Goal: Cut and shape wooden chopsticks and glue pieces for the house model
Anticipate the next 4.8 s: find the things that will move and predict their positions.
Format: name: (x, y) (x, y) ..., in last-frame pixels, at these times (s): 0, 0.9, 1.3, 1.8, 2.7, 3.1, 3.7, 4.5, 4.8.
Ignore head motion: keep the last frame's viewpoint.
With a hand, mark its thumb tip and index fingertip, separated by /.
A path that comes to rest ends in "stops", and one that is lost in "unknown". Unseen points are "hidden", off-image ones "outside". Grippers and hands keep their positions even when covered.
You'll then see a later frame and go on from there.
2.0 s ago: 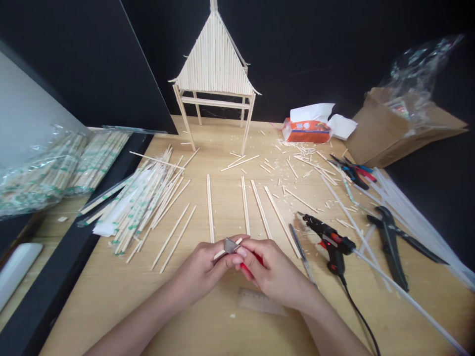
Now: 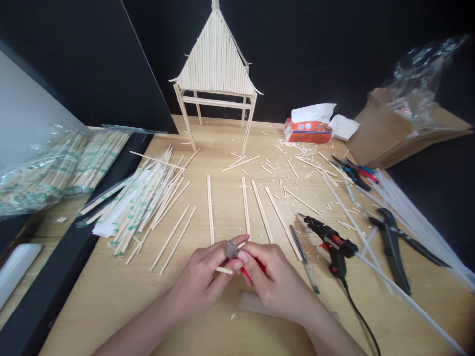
red utility knife: (251, 266) (254, 265) (258, 257) (248, 267) (247, 269) (248, 270) (251, 265) stops
pair of wooden chopsticks: (225, 265) (221, 266) (213, 246) (222, 257) (220, 258) (218, 259) (217, 265) (221, 255) (224, 260)
left hand: (236, 263)/(247, 240) (235, 257)/(235, 268) (231, 244)/(224, 257) (234, 251)/(246, 240) (242, 262)/(253, 251) (239, 261)/(247, 261) (236, 258)/(234, 271) (243, 256)/(235, 260) (240, 257)/(244, 258)
right hand: (240, 255)/(245, 277) (240, 254)/(246, 275) (254, 235)/(249, 257) (240, 248)/(239, 269) (240, 253)/(248, 277) (240, 253)/(245, 276) (240, 254)/(247, 276) (241, 247)/(250, 270) (240, 249)/(246, 273)

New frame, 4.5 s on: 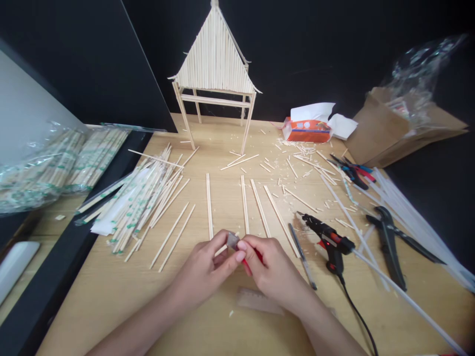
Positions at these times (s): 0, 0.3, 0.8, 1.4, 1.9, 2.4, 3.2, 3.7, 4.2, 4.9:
red utility knife: (249, 260) (248, 261) (248, 264) (248, 257) (267, 252) (267, 255) (268, 252) (267, 252) (267, 257) (266, 253)
pair of wooden chopsticks: (220, 252) (223, 257) (221, 260) (215, 257) (212, 263) (218, 265) (222, 259) (227, 251) (224, 273) (229, 267)
left hand: (242, 253)/(234, 257) (238, 254)/(243, 255) (235, 254)/(231, 263) (229, 247)/(219, 267) (234, 238)/(236, 246) (233, 234)/(239, 243) (243, 248)/(245, 236) (244, 249)/(247, 240) (244, 247)/(247, 253) (246, 250)/(251, 250)
right hand: (240, 244)/(248, 267) (239, 246)/(245, 270) (240, 246)/(242, 269) (247, 234)/(245, 258) (247, 228)/(245, 229) (243, 232)/(243, 232) (245, 228)/(246, 232) (244, 228)/(246, 231) (240, 229)/(244, 233) (242, 231)/(244, 234)

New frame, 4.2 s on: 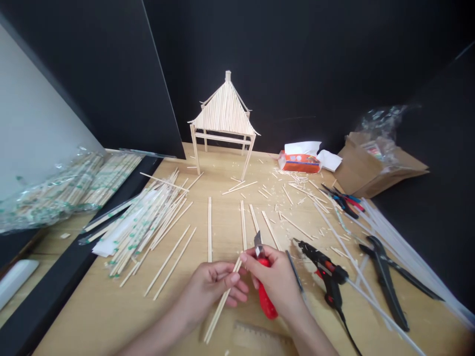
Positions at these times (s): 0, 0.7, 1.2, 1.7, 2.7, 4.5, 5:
red utility knife: (265, 283) (264, 279) (264, 279) (264, 280) (260, 274) (263, 274) (265, 282)
pair of wooden chopsticks: (223, 300) (228, 294) (228, 294) (228, 294) (233, 281) (234, 284) (230, 298)

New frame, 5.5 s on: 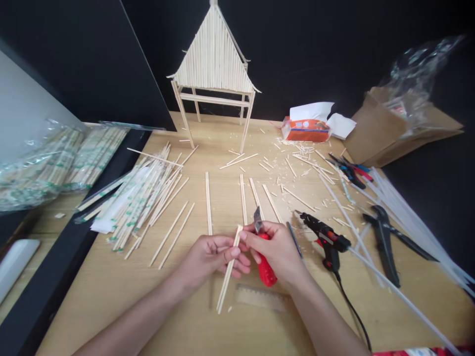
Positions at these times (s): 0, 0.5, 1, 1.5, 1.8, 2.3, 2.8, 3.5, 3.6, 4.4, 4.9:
red utility knife: (263, 252) (270, 248) (265, 252) (266, 254) (262, 258) (260, 257) (249, 249) (274, 256) (272, 259) (270, 252) (269, 255)
pair of wooden chopsticks: (229, 269) (225, 259) (219, 252) (213, 247) (212, 244) (209, 233) (206, 225) (213, 219) (213, 220) (211, 216) (215, 218)
left hand: (243, 250)/(248, 256) (235, 236)/(241, 238) (224, 224)/(231, 229) (216, 221)/(224, 221) (215, 221)/(224, 219) (207, 213)/(210, 208) (199, 211)/(200, 208) (204, 216)/(206, 210) (204, 216)/(206, 210) (197, 210)/(199, 206) (202, 213)/(202, 206)
right hand: (240, 232)/(240, 235) (248, 226)/(246, 225) (242, 224)/(242, 228) (239, 230)/(243, 233) (234, 237)/(238, 239) (232, 244)/(236, 245) (225, 250)/(229, 255) (248, 227)/(253, 236) (248, 227)/(253, 236) (251, 231)/(248, 224) (250, 227)/(252, 228)

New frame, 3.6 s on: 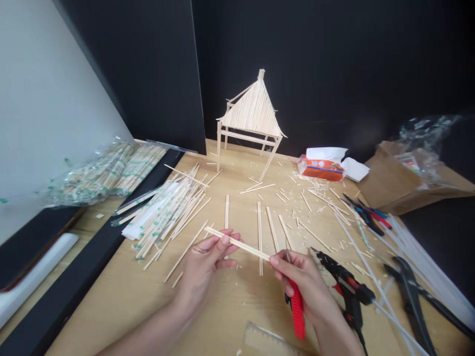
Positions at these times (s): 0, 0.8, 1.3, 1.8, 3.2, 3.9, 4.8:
red utility knife: (295, 295) (293, 287) (292, 289) (289, 290) (296, 291) (272, 290) (253, 304)
pair of wooden chopsticks: (237, 243) (235, 238) (238, 241) (236, 240) (250, 296) (244, 269) (218, 263)
left hand: (232, 238)/(231, 232) (224, 231)/(225, 226) (226, 234)/(227, 227) (226, 233)/(225, 228) (267, 301)/(271, 297) (256, 264)/(254, 276) (215, 230)/(217, 229)
right hand: (270, 256)/(274, 267) (274, 260)/(270, 253) (273, 256)/(273, 258) (271, 257)/(272, 258) (268, 286)/(268, 286) (266, 272)/(266, 295) (224, 310)/(230, 298)

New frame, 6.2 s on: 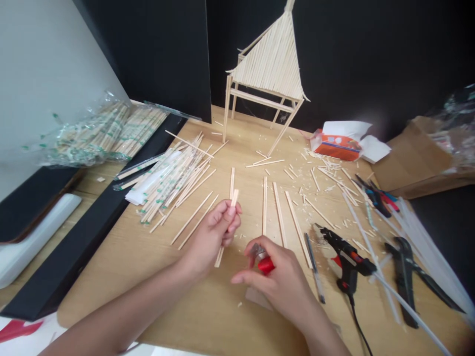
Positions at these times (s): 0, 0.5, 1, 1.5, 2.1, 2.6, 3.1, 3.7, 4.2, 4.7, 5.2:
red utility knife: (264, 262) (278, 255) (287, 254) (282, 255) (262, 259) (264, 271) (279, 248) (306, 251) (276, 255) (258, 264) (261, 261)
pair of wooden chopsticks: (227, 227) (251, 240) (254, 235) (254, 234) (221, 216) (230, 229) (241, 243) (250, 259) (249, 240) (228, 229) (230, 226)
left hand: (238, 208)/(242, 215) (259, 239)/(264, 231) (260, 236)/(256, 240) (261, 239)/(264, 234) (222, 197)/(223, 190) (233, 205)/(235, 196) (249, 221)/(255, 215) (267, 244)/(272, 242) (263, 236)/(266, 235) (233, 208)/(233, 195) (235, 208)/(232, 195)
right hand: (237, 269)/(246, 259) (273, 240)/(271, 260) (272, 236)/(267, 255) (270, 234)/(266, 254) (240, 259)/(239, 258) (237, 256)/(236, 266) (253, 241)/(272, 251) (281, 228)/(293, 241) (272, 235)/(264, 251) (237, 268)/(240, 269) (238, 266)/(240, 265)

